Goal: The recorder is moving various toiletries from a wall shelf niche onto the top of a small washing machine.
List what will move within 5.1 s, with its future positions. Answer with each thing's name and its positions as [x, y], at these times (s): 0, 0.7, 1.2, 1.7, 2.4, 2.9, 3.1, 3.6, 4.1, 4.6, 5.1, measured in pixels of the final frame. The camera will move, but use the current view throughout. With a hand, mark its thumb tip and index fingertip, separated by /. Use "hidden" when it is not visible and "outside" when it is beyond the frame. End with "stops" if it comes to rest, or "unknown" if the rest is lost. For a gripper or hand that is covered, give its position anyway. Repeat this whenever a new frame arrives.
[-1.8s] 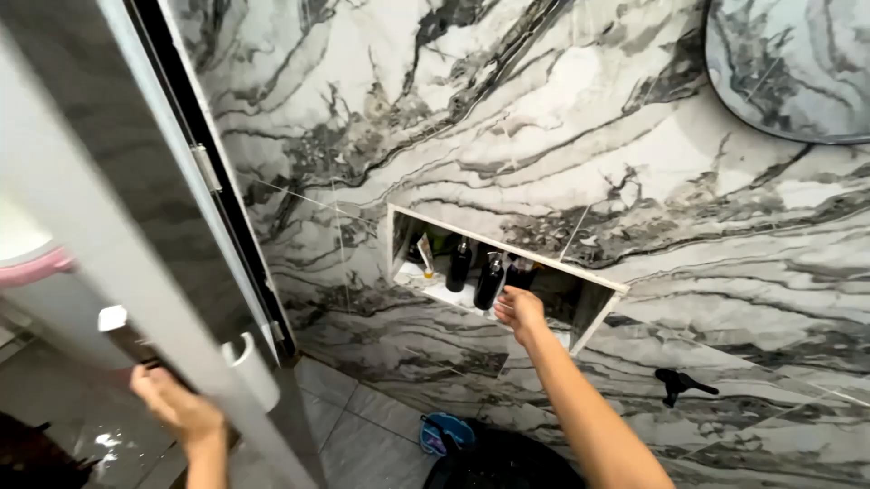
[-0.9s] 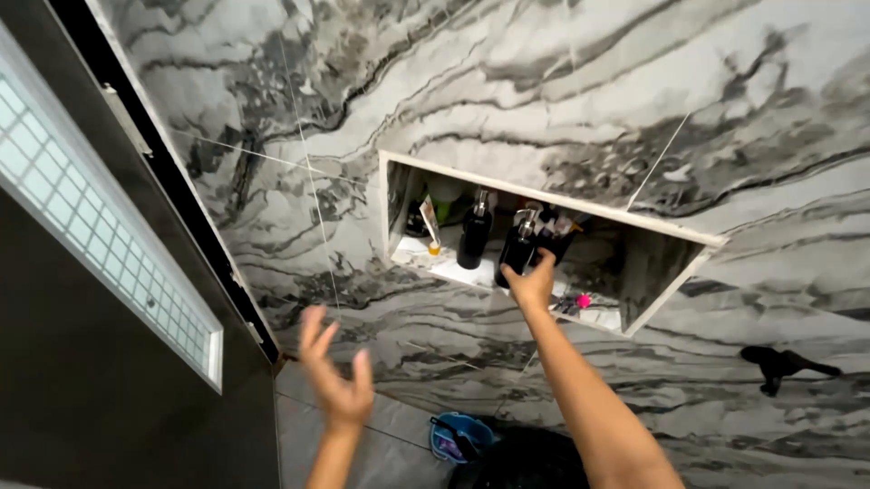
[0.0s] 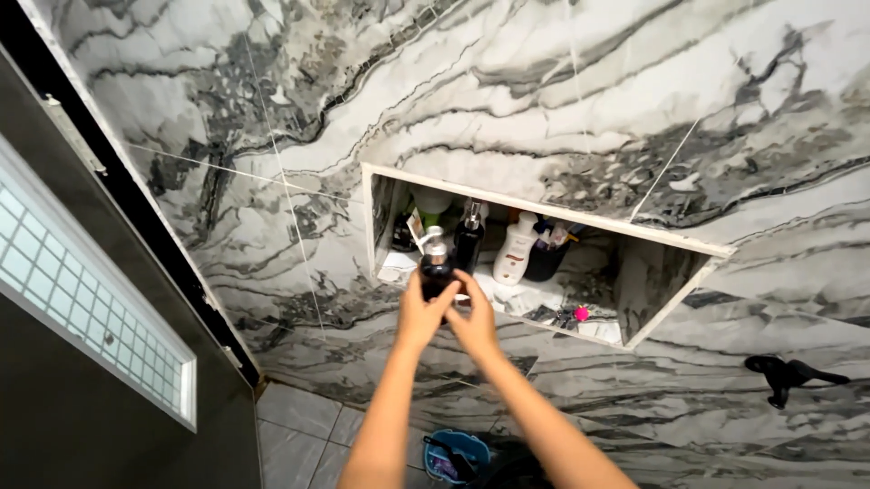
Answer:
dark gray door with glass panel: [88, 333] [88, 333] [88, 333] [88, 333] [88, 333] [88, 333] [88, 333] [149, 136] [329, 114] stops
black pump bottle: [436, 272] [429, 303] [412, 338] [402, 334] [388, 373] outside hidden outside outside outside outside
black pump bottle: [468, 239] [451, 248] [396, 283] [387, 280] [362, 292] hidden hidden hidden outside outside outside
white tube with yellow cap: [416, 228] [416, 228] [416, 228] [425, 227] [393, 259] hidden hidden hidden outside outside outside
left hand: [456, 286]/[440, 269] [442, 311]/[429, 288] [422, 345]/[415, 324] [413, 336]/[404, 317] [401, 378]/[394, 344] outside outside outside outside outside outside
right hand: [440, 300]/[458, 270] [443, 260]/[467, 231] [428, 267]/[416, 261] [415, 244]/[442, 216] [394, 260]/[387, 259] [255, 299]/[209, 349] outside outside/[35, 348] outside outside outside

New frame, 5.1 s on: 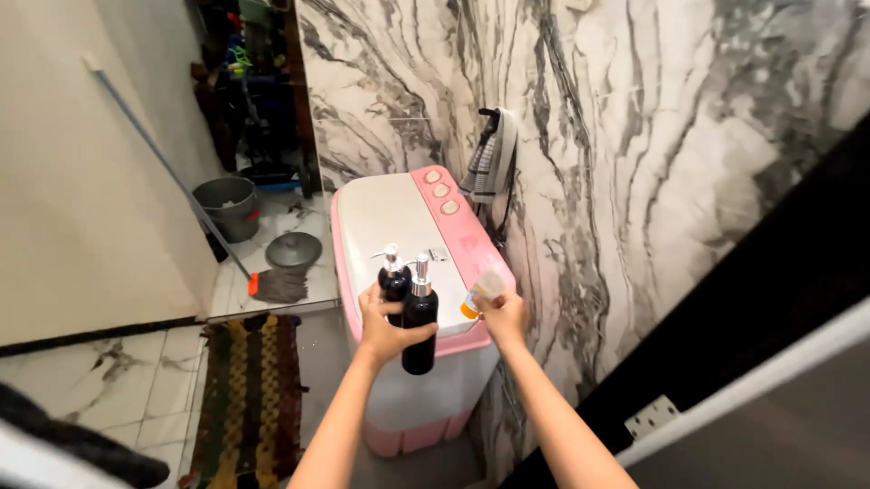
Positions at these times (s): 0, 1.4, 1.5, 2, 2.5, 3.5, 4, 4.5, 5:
black pump bottle: [419, 323] [438, 285] [437, 286] [437, 288] [433, 294] stops
black pump bottle: [394, 285] [418, 267] stops
white tube with yellow cap: [481, 293] [457, 301] stops
left hand: [434, 330]/[412, 311] [447, 312]/[428, 300] [446, 314]/[426, 301] [447, 323]/[428, 312] [446, 341]/[404, 307] outside outside outside outside
right hand: [476, 297]/[482, 296] [461, 312]/[459, 309] [462, 312]/[459, 309] [463, 309]/[462, 305] [468, 336]/[480, 308] outside unknown

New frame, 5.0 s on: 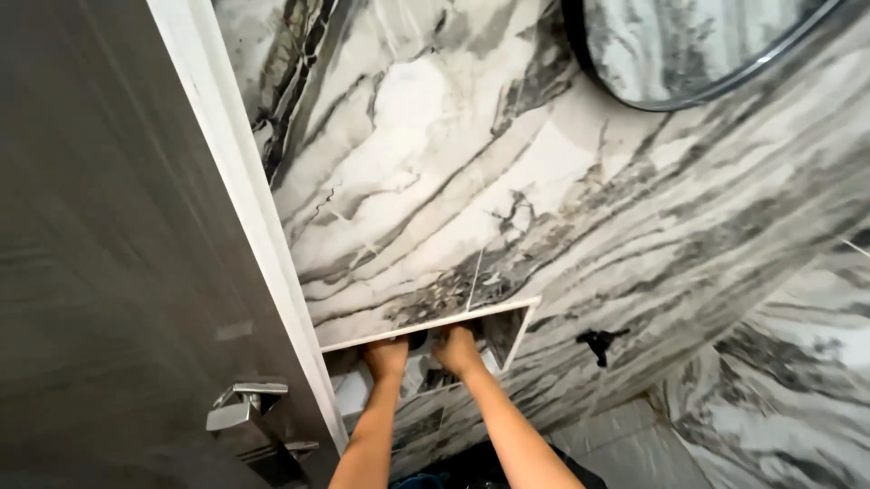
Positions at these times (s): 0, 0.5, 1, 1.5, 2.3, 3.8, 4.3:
white lotion bottle: [386, 344] [400, 350] [417, 356] [431, 460] outside outside outside
black cup with toothbrushes: [417, 340] [424, 330] [437, 340] [458, 407] outside outside outside
left hand: [403, 323]/[384, 316] [414, 322]/[388, 316] [432, 353]/[406, 346] [446, 448]/[412, 427] outside outside outside
right hand: [433, 343]/[438, 324] [433, 331]/[434, 307] [442, 342]/[442, 330] [484, 408]/[473, 398] outside outside outside

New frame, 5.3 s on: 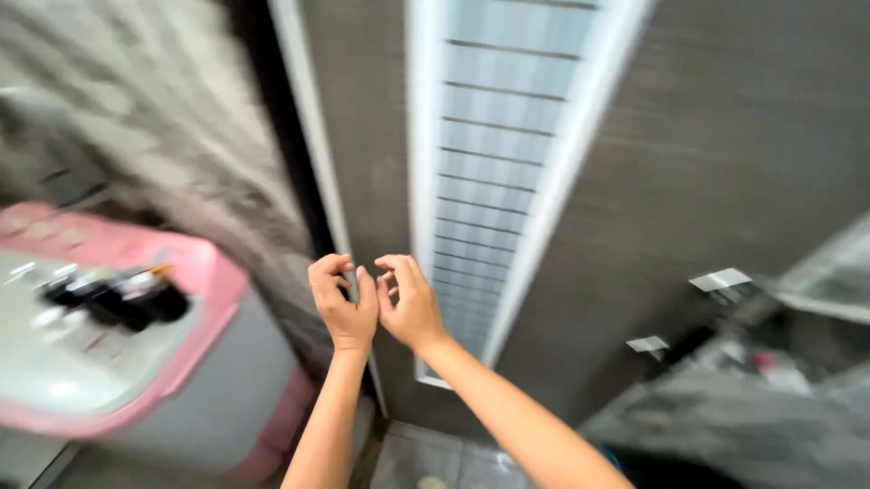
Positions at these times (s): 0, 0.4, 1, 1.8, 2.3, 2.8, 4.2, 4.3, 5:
small bright pink item: [765, 361] [765, 361] [765, 361] [739, 336] [738, 338] [718, 321] [690, 379] [696, 390] [494, 358]
pink-capped baby bottle: hidden hidden hidden hidden hidden hidden [753, 333] [771, 346] [553, 338]
left hand: [361, 270]/[348, 259] [623, 310]/[627, 305] [736, 367]/[748, 350] [718, 346]/[722, 329] [706, 334]/[710, 334] [664, 319]/[669, 314] [665, 338]/[696, 356] [679, 347]/[700, 370] [484, 318]/[494, 342]
right hand: [380, 280]/[381, 262] [639, 314]/[645, 306] [809, 393]/[811, 383] [740, 343]/[737, 324] [738, 338]/[737, 329] [718, 324]/[719, 315] [731, 319]/[738, 303] [749, 333]/[756, 313] [527, 320]/[515, 298]

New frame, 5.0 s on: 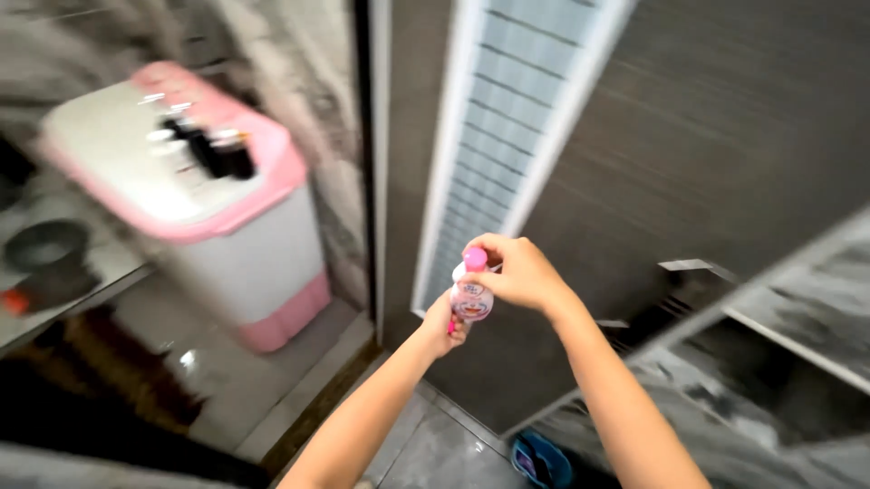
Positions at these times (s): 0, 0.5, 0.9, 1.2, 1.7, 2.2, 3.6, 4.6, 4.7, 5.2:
small bright pink item: [453, 325] [359, 268] [319, 238] [286, 237] [253, 231] [259, 219] hidden hidden hidden hidden
pink-capped baby bottle: [472, 289] [336, 203] [304, 163] [297, 167] [285, 177] [287, 186] [247, 136] hidden hidden hidden
left hand: [458, 285]/[457, 309] [351, 250]/[354, 252] [314, 225]/[319, 222] [280, 231]/[286, 225] [249, 229]/[247, 223] [257, 220]/[253, 210] [309, 73]/[318, 52] [807, 286]/[839, 271] [824, 299]/[851, 285] [846, 303]/[858, 289]
right hand: [468, 277]/[468, 256] [346, 197]/[348, 182] [307, 168]/[312, 150] [298, 174]/[297, 162] [289, 183]/[283, 174] [293, 191]/[286, 182] [346, 81]/[354, 66] outside outside outside

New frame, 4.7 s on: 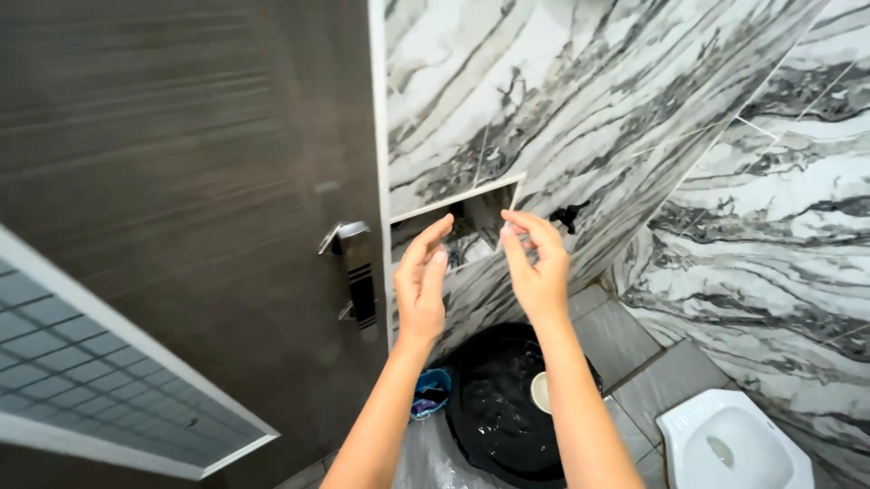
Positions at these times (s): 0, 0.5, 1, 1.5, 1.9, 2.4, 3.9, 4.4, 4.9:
dark pump bottle: hidden hidden hidden hidden hidden [400, 235] [431, 242] [472, 256] [423, 299]
orange tube: hidden hidden hidden hidden hidden hidden [415, 214] [450, 224] [397, 245]
left hand: [442, 251]/[446, 219] [460, 210]/[456, 192] [407, 243]/[399, 235] [400, 243]/[389, 236] [404, 240]/[391, 231] [414, 228]/[390, 227] [442, 235]/[423, 229] [488, 255]/[469, 239] [453, 294]/[417, 280]
right hand: [507, 231]/[507, 213] [507, 194]/[507, 181] [452, 223]/[441, 214] [402, 222]/[403, 218] [394, 215]/[400, 209] [403, 247]/[400, 232] [408, 208]/[409, 207] [456, 239]/[449, 232] [411, 268]/[399, 262]

